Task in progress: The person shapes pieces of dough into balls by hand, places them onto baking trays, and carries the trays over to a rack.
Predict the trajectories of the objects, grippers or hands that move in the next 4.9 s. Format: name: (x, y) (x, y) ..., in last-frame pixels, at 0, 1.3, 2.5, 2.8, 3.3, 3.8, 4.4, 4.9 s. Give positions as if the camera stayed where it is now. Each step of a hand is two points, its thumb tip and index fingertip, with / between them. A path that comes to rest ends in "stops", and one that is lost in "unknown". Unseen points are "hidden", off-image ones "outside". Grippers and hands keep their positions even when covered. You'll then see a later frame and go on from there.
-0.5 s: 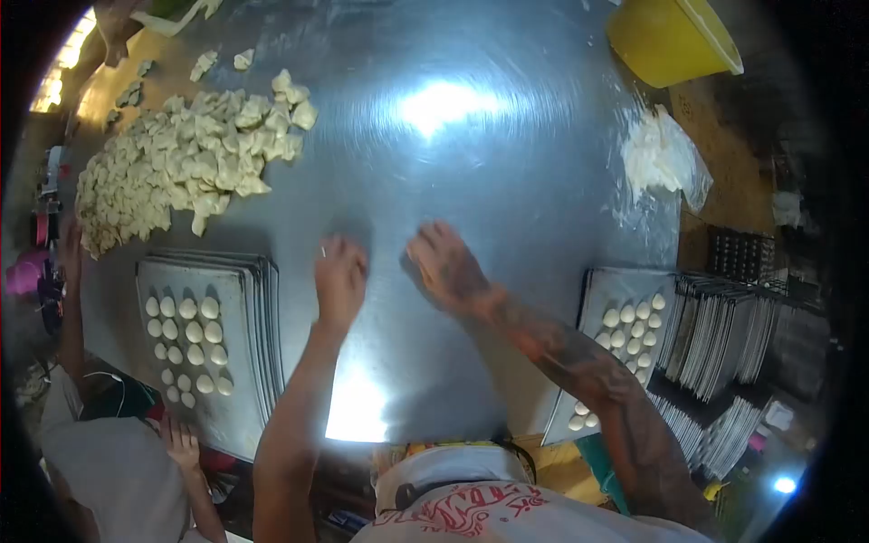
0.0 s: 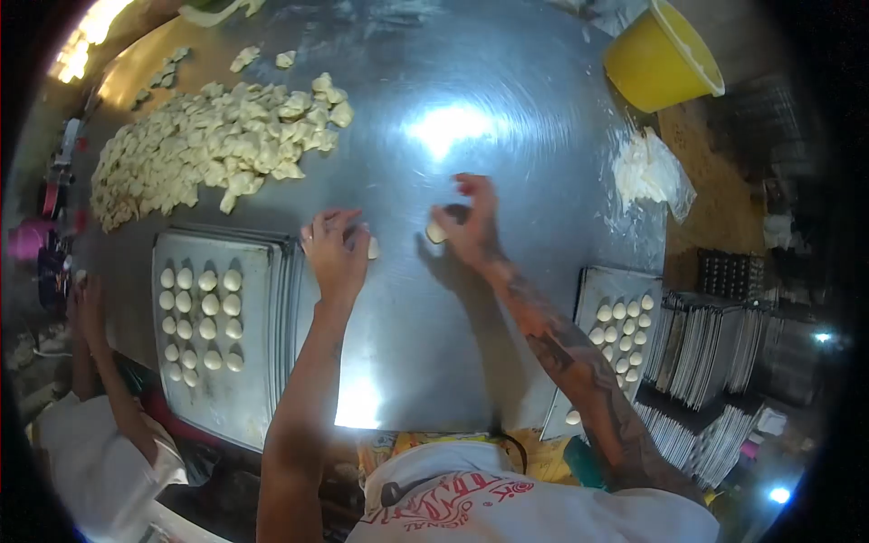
small dough ball: (371, 247) hidden (216, 383) (216, 383) (216, 383) (216, 383) (216, 383) (220, 377)
small dough ball: (436, 232) (239, 386) (239, 386) (239, 386) (239, 386) (239, 386) (239, 386) (248, 373)
small dough ball: hidden hidden hidden hidden hidden hidden (258, 410) (218, 406)
small dough ball: hidden hidden hidden hidden hidden (425, 234) (307, 402) (243, 414)
left hand: (363, 228)/(363, 222) (233, 191)/(220, 182) (346, 358)/(352, 355) (359, 359)/(366, 362) (362, 243)/(369, 243) (410, 211)/(416, 210) (264, 418)/(254, 404) (187, 419)/(170, 411)
right hand: (436, 213)/(453, 182) (359, 334)/(353, 325) (481, 377)/(481, 370) (484, 365)/(483, 361) (474, 266)/(476, 267) (435, 246)/(430, 236) (312, 409)/(307, 396) (276, 461)/(276, 441)

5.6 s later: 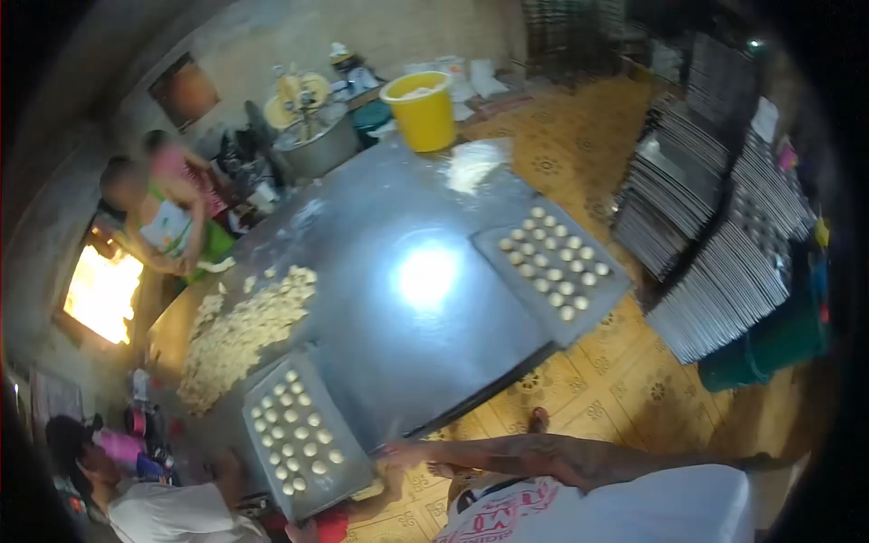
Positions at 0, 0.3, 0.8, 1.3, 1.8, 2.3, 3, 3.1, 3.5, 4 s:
metal baking tray with dough balls: (301, 434) (359, 450) (385, 443) (451, 355) (490, 175) (522, 103) (553, 63) (561, 64) (608, 79) (639, 105)
metal baking tray with dough balls: (554, 265) (554, 265) (552, 267) (587, 236) (611, 136) (612, 99) (612, 75) (614, 70) (630, 91) (633, 109)
small dough ball: (310, 449) (377, 456) (405, 460) (486, 357) (524, 184) (530, 100) (555, 58) (562, 59) (605, 74) (634, 96)
small dough ball: (323, 436) (381, 436) (414, 440) (484, 337) (534, 188) (542, 106) (563, 64) (569, 65) (609, 80) (634, 100)
small dough ball: (319, 467) (395, 469) (427, 480) (517, 372) (544, 193) (535, 101) (554, 55) (559, 55) (599, 68) (629, 87)
small dough ball: (335, 456) (405, 447) (444, 458) (523, 348) (560, 194) (549, 107) (562, 61) (566, 61) (603, 75) (628, 91)
left hand: (299, 509)/(300, 505) (412, 498)/(412, 483) (452, 495)/(448, 485) (546, 409)/(533, 400) (565, 212)/(555, 207) (537, 112)/(532, 106) (548, 52)/(547, 55) (550, 50)/(551, 53) (587, 62)/(588, 62) (622, 80)/(623, 81)
right hand: (379, 461)/(381, 458) (434, 445)/(432, 449) (596, 309)/(592, 306) (640, 251)/(628, 250) (655, 160)/(647, 160) (629, 119)/(627, 119) (608, 83)/(608, 84) (608, 74)/(608, 75) (610, 82)/(612, 83) (614, 85)/(615, 88)

